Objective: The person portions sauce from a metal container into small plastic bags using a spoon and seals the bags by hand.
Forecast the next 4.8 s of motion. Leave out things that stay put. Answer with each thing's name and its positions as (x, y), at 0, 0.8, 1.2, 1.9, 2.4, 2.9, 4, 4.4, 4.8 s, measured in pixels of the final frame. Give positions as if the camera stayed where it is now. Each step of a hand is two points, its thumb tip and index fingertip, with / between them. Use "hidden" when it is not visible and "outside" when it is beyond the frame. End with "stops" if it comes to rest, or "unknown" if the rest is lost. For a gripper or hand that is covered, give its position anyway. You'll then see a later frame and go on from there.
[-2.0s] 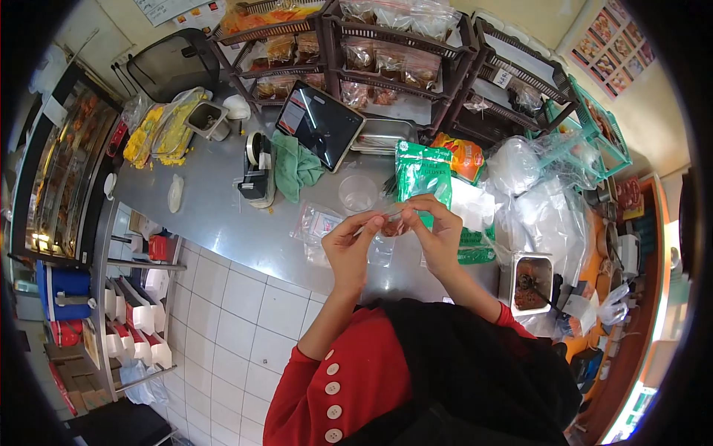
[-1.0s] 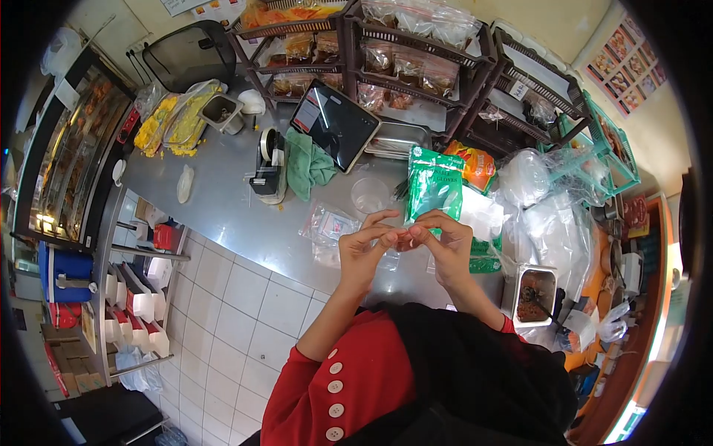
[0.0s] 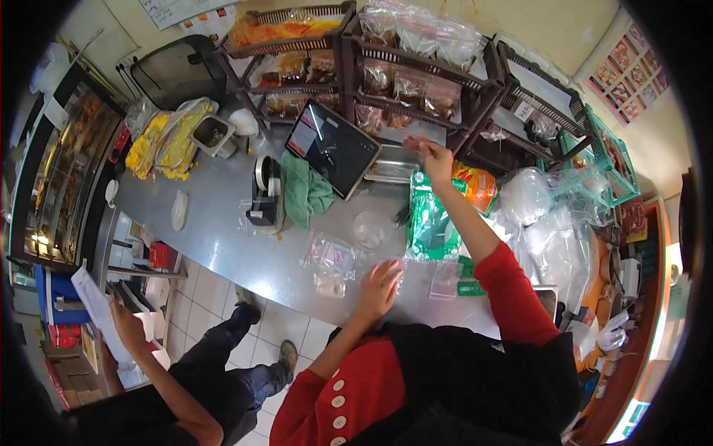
small clear sauce bag: (413, 145) (401, 127) stops
small clear sauce bag: (397, 277) (393, 275) (399, 282) (414, 299) (401, 300) (377, 301) (403, 303) (502, 326) (557, 340)
left hand: (398, 284)/(401, 268) (394, 277)/(397, 263) (399, 285)/(394, 269) (408, 307)/(397, 292) (389, 307)/(390, 304) (375, 300)/(378, 297) (398, 303)/(399, 304) (484, 319)/(484, 322) (539, 338)/(535, 338)
right hand: (420, 145)/(419, 143) (404, 116)/(407, 118) (421, 158)/(422, 151) (419, 305)/(426, 263) (407, 173)/(405, 165) (403, 154)/(405, 148) (401, 310)/(400, 274) (497, 333)/(513, 291) (552, 342)/(579, 309)

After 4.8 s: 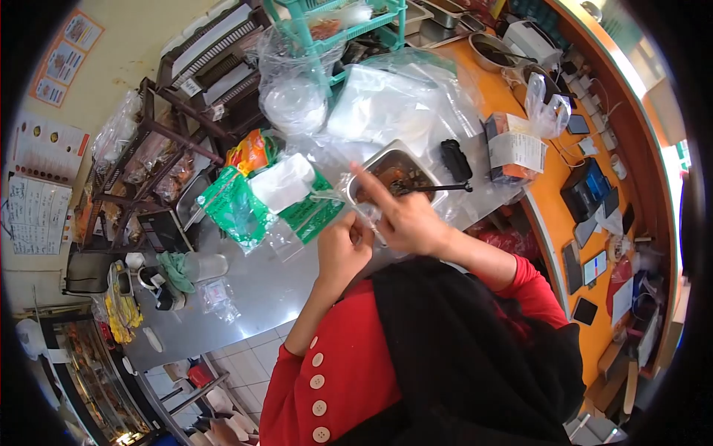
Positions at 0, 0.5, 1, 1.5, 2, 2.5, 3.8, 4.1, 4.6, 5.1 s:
small clear sauce bag: (369, 221) (406, 170) (352, 175) (327, 213) (333, 223) (337, 224) (344, 227) (348, 227) (349, 228) (353, 228)
black long-handled spoon: (431, 188) (431, 188) (431, 188) (419, 193) (405, 199) (390, 184) (400, 185) (403, 185) (392, 184) (391, 189)
left hand: (371, 228)/(361, 233) (399, 178)/(404, 155) (368, 182)/(349, 158) (337, 218)/(336, 209) (337, 216)/(330, 207) (333, 211)/(339, 203) (357, 232)/(350, 213) (359, 232)/(352, 213) (362, 236)/(354, 215) (367, 237)/(357, 214)
right hand: (388, 219)/(362, 161) (426, 169)/(425, 104) (447, 191)/(447, 151) (401, 180)/(398, 169) (427, 211)/(422, 193) (401, 199)/(403, 180) (409, 173)/(403, 180) (408, 173)/(405, 171) (398, 175)/(394, 175) (399, 179)/(391, 185)

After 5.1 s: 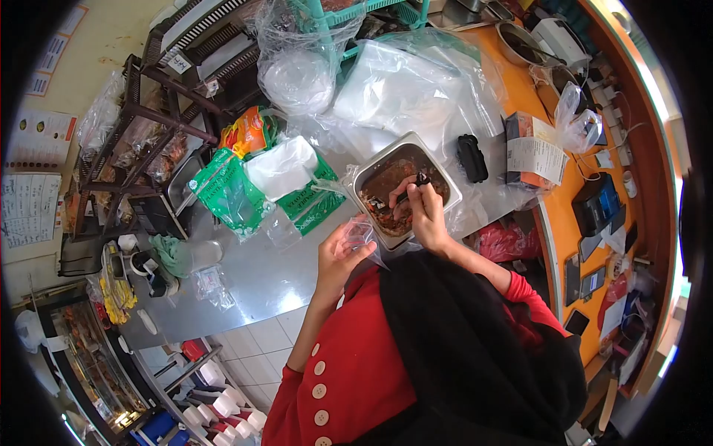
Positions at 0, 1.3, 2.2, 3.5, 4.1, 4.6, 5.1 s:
small clear sauce bag: (359, 234) (382, 201) (397, 195) (310, 272) (172, 306) (145, 309) (133, 296)
black long-handled spoon: (403, 193) (455, 179) (493, 187) (437, 177) stops
left hand: (374, 246)/(364, 217) (396, 210)/(380, 190) (407, 207)/(390, 179) (326, 266)/(311, 249) (177, 310)/(170, 302) (149, 304)/(148, 300) (136, 300)/(133, 294)
right hand: (414, 184)/(404, 188) (502, 168)/(487, 169) (560, 203)/(543, 192) (333, 259)/(316, 262) (173, 293)/(176, 290) (148, 307)/(146, 302) (143, 291)/(140, 286)

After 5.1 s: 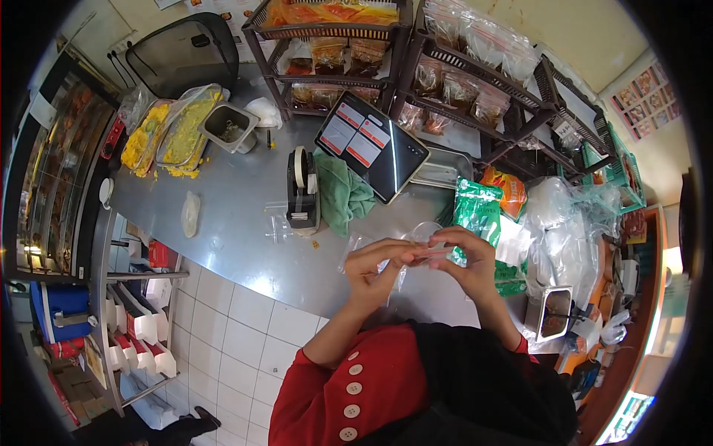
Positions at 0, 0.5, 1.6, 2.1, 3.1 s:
small clear sauce bag: (429, 254) (464, 163) (437, 126) stops
small empty clear plastic bag: hidden hidden hidden (382, 291) (453, 330)
left hand: (414, 257)/(420, 247) (381, 264)/(366, 230) (377, 288)/(379, 278) (381, 293)/(378, 289) (455, 322)/(451, 316)
right hand: (431, 256)/(433, 246) (476, 161)/(474, 158) (471, 173)/(471, 167) (454, 300)/(454, 298) (462, 321)/(483, 293)

